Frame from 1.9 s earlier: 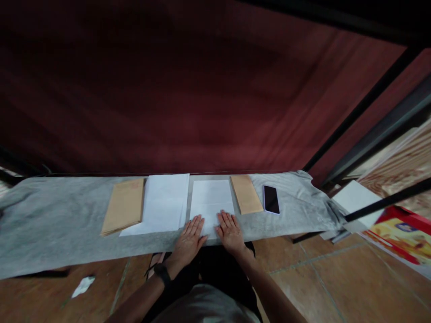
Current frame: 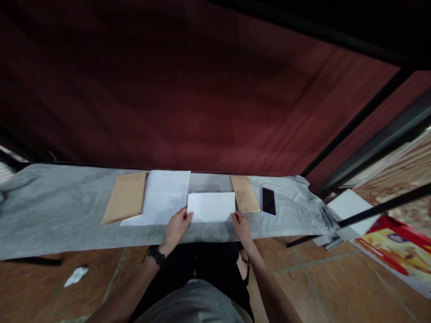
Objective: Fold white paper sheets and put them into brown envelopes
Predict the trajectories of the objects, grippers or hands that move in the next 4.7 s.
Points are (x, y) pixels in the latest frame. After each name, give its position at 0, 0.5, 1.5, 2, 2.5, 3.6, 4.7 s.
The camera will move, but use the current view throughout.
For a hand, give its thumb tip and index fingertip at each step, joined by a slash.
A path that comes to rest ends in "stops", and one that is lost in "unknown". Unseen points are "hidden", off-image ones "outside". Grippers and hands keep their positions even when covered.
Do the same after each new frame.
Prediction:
left hand: (191, 213)/(190, 219) (191, 210)/(189, 205) (208, 210)/(209, 202) (209, 212)/(211, 202) (202, 204)/(200, 195) (204, 218)/(206, 207) (216, 204)/(215, 195)
right hand: (233, 214)/(231, 217) (231, 213)/(233, 207) (213, 216)/(215, 206) (210, 204)/(208, 197) (218, 206)/(223, 197) (211, 211)/(213, 202) (223, 223)/(227, 212)

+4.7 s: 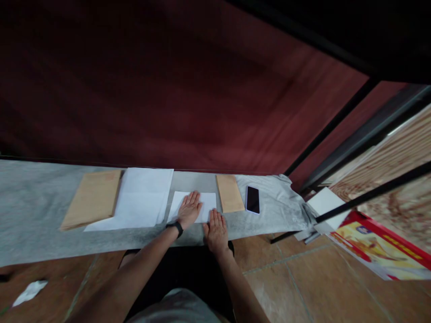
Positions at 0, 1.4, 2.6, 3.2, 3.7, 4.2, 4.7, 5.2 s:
white paper sheet: (193, 207) (193, 207) (194, 208) (194, 216) (194, 217) (194, 216) (193, 217) (193, 210)
left hand: (200, 204)/(199, 195) (186, 205)/(185, 196) (176, 209)/(175, 196) (204, 226)/(210, 218) (193, 207)/(194, 197) (183, 245)/(191, 230) (177, 237)/(185, 233) (179, 220)/(180, 222)
right hand: (205, 224)/(211, 212) (207, 219)/(213, 209) (216, 205)/(211, 201) (208, 241)/(200, 228) (206, 240)/(199, 227) (208, 239)/(198, 228) (211, 236)/(204, 231) (210, 219)/(208, 221)

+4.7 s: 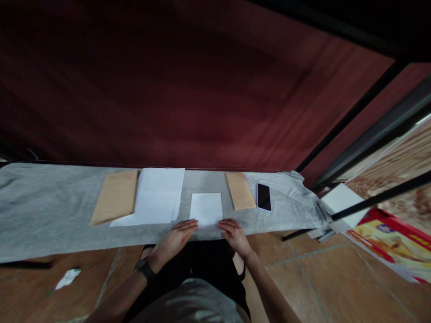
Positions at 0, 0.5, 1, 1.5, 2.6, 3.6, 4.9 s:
white paper sheet: (206, 214) (206, 208) (206, 205) stops
left hand: (192, 233)/(199, 229) (193, 217)/(193, 218) (193, 207)/(192, 209) (194, 201)/(192, 203) (194, 201)/(192, 202) (195, 200)/(192, 200) (205, 223)/(205, 206)
right hand: (224, 232)/(216, 227) (222, 216)/(220, 217) (222, 210)/(222, 210) (221, 204)/(224, 207) (221, 205)/(222, 207) (203, 215)/(204, 204) (202, 221)/(201, 208)

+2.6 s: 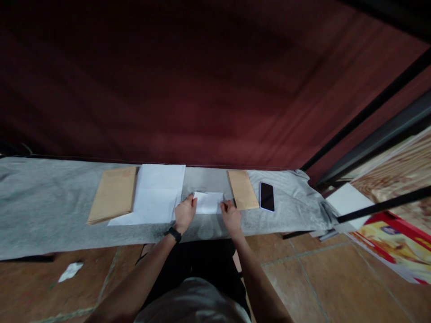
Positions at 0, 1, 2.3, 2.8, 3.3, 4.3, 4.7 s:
left hand: (195, 200)/(192, 200) (196, 199)/(193, 199) (206, 223)/(206, 206) (207, 233)/(207, 213) (207, 232)/(208, 213) (205, 225)/(205, 210) (216, 214)/(216, 202)
right hand: (222, 205)/(224, 206) (204, 215)/(205, 204) (203, 221)/(202, 207) (213, 220)/(216, 207) (215, 218)/(220, 207) (214, 211)/(217, 200) (216, 212)/(217, 200)

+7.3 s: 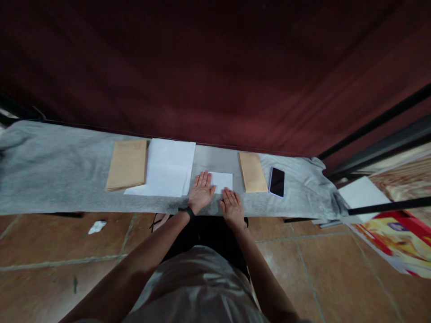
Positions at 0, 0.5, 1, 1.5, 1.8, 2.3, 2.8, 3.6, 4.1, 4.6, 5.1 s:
left hand: (215, 187)/(210, 175) (230, 194)/(232, 187) (232, 188)/(234, 179) (229, 190)/(232, 182) (226, 199)/(227, 186) (217, 203)/(214, 187) (216, 204)/(217, 189) unknown
right hand: (222, 202)/(223, 191) (223, 204)/(222, 195) (222, 203)/(223, 194) (223, 203)/(223, 194) (223, 203)/(223, 193) (224, 202)/(223, 192) (218, 195)/(217, 186) (224, 184)/(227, 174) (220, 196)/(220, 185) (223, 195)/(225, 185) (223, 195)/(225, 185)

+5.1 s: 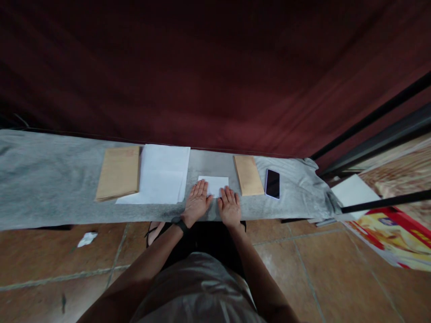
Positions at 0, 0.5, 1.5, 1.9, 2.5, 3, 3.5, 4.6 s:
left hand: (211, 196)/(208, 183) (208, 200)/(203, 187) (208, 186)/(213, 185) (203, 191)/(200, 188) (200, 196)/(202, 191) (199, 197)/(200, 191) (201, 199)/(201, 192) (218, 200)/(220, 190)
right hand: (220, 200)/(221, 189) (227, 192)/(227, 186) (226, 190)/(227, 184) (227, 193)/(230, 185) (227, 191)/(228, 182) (227, 192)/(229, 183) (211, 203)/(210, 193) (219, 208)/(219, 196)

